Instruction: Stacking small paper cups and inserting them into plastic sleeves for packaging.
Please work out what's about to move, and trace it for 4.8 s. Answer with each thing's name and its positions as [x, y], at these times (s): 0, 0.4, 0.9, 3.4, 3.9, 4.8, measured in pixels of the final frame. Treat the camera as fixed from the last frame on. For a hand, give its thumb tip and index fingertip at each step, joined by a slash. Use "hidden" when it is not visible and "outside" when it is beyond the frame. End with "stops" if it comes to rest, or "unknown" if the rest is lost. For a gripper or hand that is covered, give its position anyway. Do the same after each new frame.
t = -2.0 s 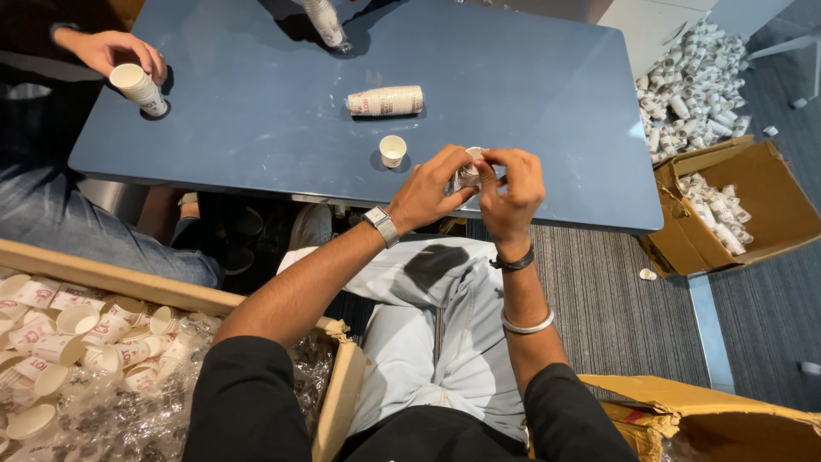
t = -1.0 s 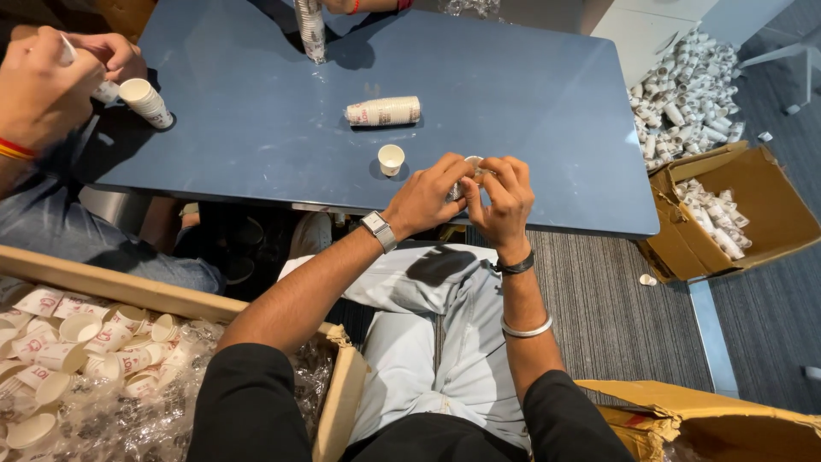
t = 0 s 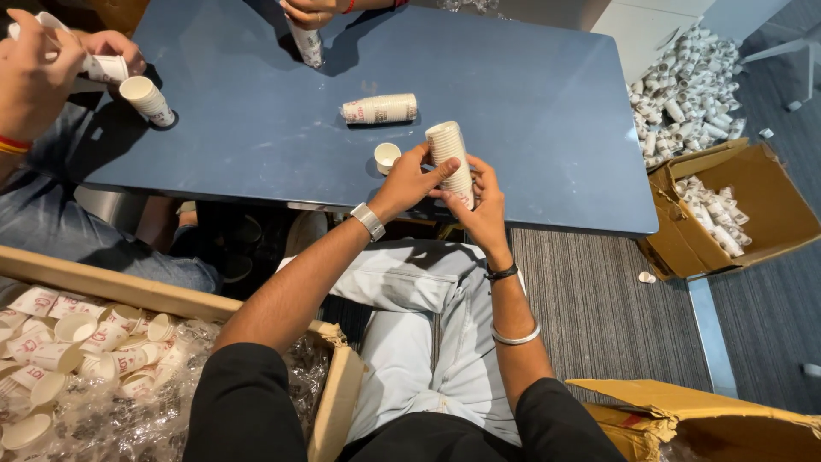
plastic-sleeved stack of paper cups: [450, 163] [549, 131] [557, 135] hidden hidden [555, 137]
small white paper cup: [386, 157] [386, 157] [390, 159] [440, 167] stops
left hand: [457, 163]/[449, 150] [373, 92]/[386, 107] [413, 165]/[382, 145] outside outside [320, 144]/[336, 131]
right hand: [444, 195]/[465, 157] [534, 149]/[568, 135] [544, 148]/[589, 137] unknown

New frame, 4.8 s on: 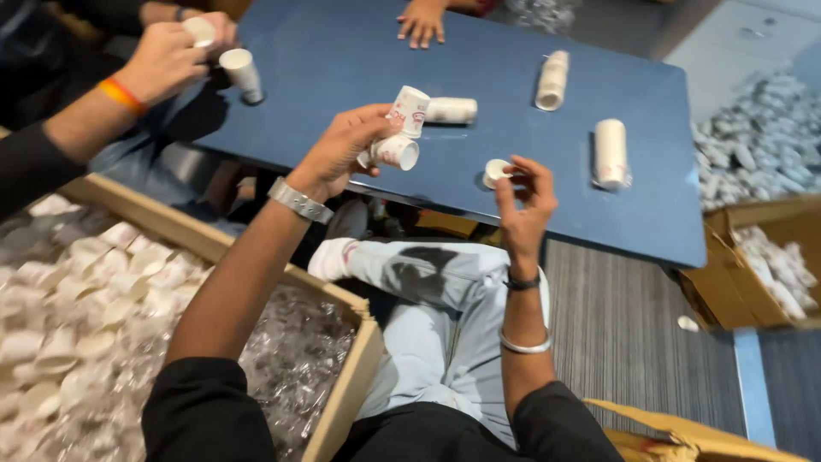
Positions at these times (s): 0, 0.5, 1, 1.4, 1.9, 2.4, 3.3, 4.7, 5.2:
handful of paper cups: [398, 131] [455, 152] [443, 146] [446, 146] [446, 149] [448, 150] [454, 155] [453, 164] [456, 164]
small white paper cup: hidden hidden [501, 168] [566, 176] [547, 174] [503, 164] hidden hidden hidden
small white paper cup: hidden hidden hidden hidden hidden hidden hidden [521, 147] [510, 163]
left hand: [391, 124]/[405, 116] [456, 143]/[457, 135] [447, 138]/[447, 132] [450, 141]/[450, 133] [451, 145]/[449, 134] [452, 147]/[452, 136] [465, 171]/[464, 145] [461, 164]/[463, 155] [462, 164]/[466, 159]
right hand: [498, 179]/[514, 159] [453, 179]/[469, 155] [501, 174]/[509, 150] [584, 183]/[585, 160] [558, 175]/[561, 169] [488, 170]/[498, 169] [466, 165]/[482, 144] [528, 156]/[529, 154] [512, 171]/[513, 163]

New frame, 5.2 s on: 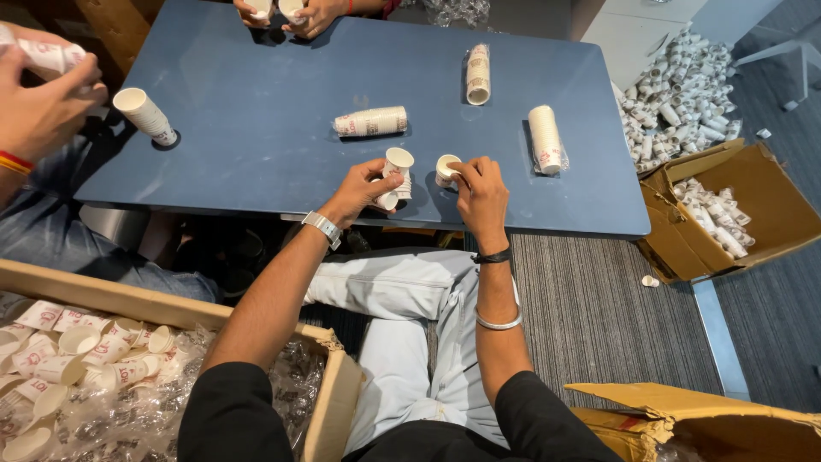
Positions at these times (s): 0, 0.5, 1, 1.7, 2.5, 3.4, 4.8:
handful of paper cups: [395, 177] [401, 191] [399, 190] [411, 173] [403, 177] [396, 174] [400, 181]
left hand: [400, 176]/[404, 169] [408, 185]/[416, 172] [403, 176]/[413, 166] [412, 177]/[414, 147] [416, 178]/[405, 165] [404, 165]/[400, 158] [413, 177]/[407, 168]
right hand: [451, 175]/[450, 168] [451, 169]/[450, 164] [458, 176]/[454, 172] [430, 181]/[429, 180] [426, 185]/[427, 180] [465, 172]/[459, 159] [453, 170]/[456, 165]

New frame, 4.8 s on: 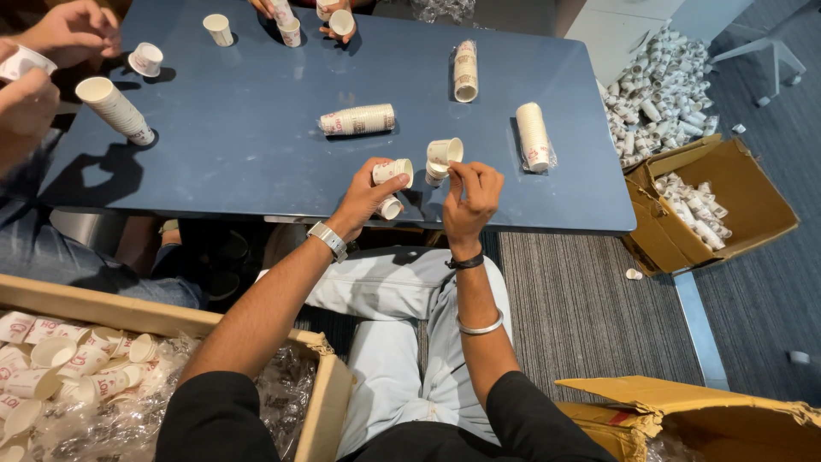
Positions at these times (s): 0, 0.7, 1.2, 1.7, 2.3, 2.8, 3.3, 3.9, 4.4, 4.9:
small white paper cup: hidden hidden hidden hidden hidden hidden hidden [451, 141] [443, 158] [443, 155]
right hand: [445, 169]/[448, 164] [431, 170]/[443, 142] [409, 187]/[415, 175] [414, 183]/[418, 183] [459, 159]/[454, 153] [451, 169]/[446, 163] [408, 181]/[414, 181] [466, 150]/[462, 146] [456, 167]/[446, 159] [413, 179]/[416, 175]

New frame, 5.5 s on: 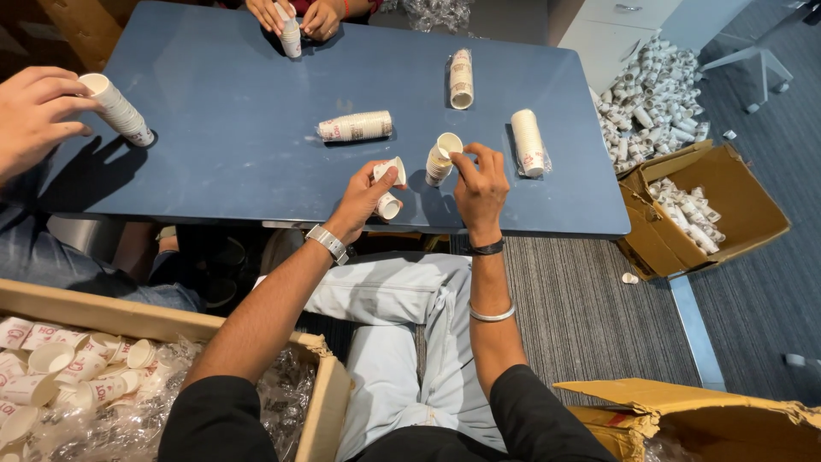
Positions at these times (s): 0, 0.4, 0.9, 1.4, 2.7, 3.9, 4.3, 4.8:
handful of paper cups: [389, 184] [389, 183] [393, 185] [389, 206] [389, 202] [414, 195] [469, 139] [449, 155]
small white paper cup: hidden hidden hidden [448, 138] [446, 159] [450, 159] [450, 159] hidden
left hand: [393, 167]/[396, 167] [393, 168]/[398, 167] [394, 167]/[402, 170] [391, 165]/[402, 165] [384, 161]/[404, 169] [370, 158]/[389, 154] stops
right hand: [462, 163]/[453, 154] [434, 169]/[442, 140] [419, 178]/[427, 160] [460, 153]/[456, 145] [434, 170]/[444, 146] [411, 206]/[419, 194] [469, 147]/[471, 148] [444, 164]/[456, 150]

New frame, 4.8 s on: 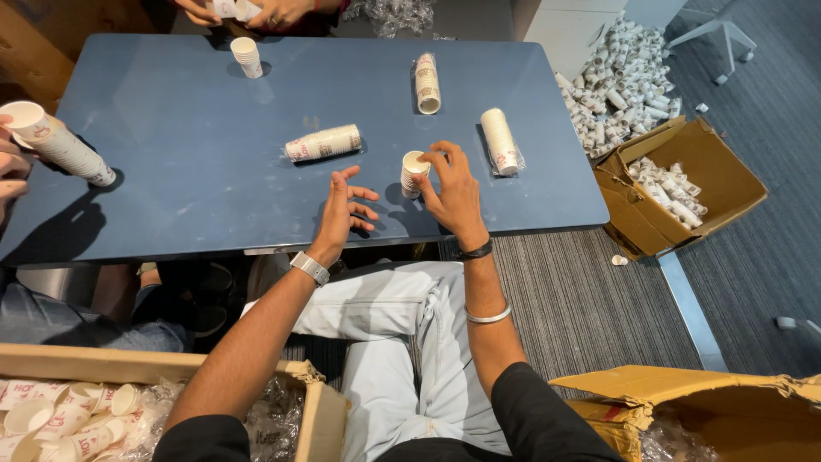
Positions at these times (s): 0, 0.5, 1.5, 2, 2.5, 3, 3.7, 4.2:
handful of paper cups: hidden hidden hidden outside outside [164, 249] [336, 154] [336, 166]
left hand: [334, 173]/[355, 168] [332, 174]/[352, 170] outside outside outside [169, 284]/[174, 217] [342, 159]/[349, 139] [326, 163]/[331, 156]
right hand: [412, 174]/[422, 158] [399, 197]/[408, 150] unknown

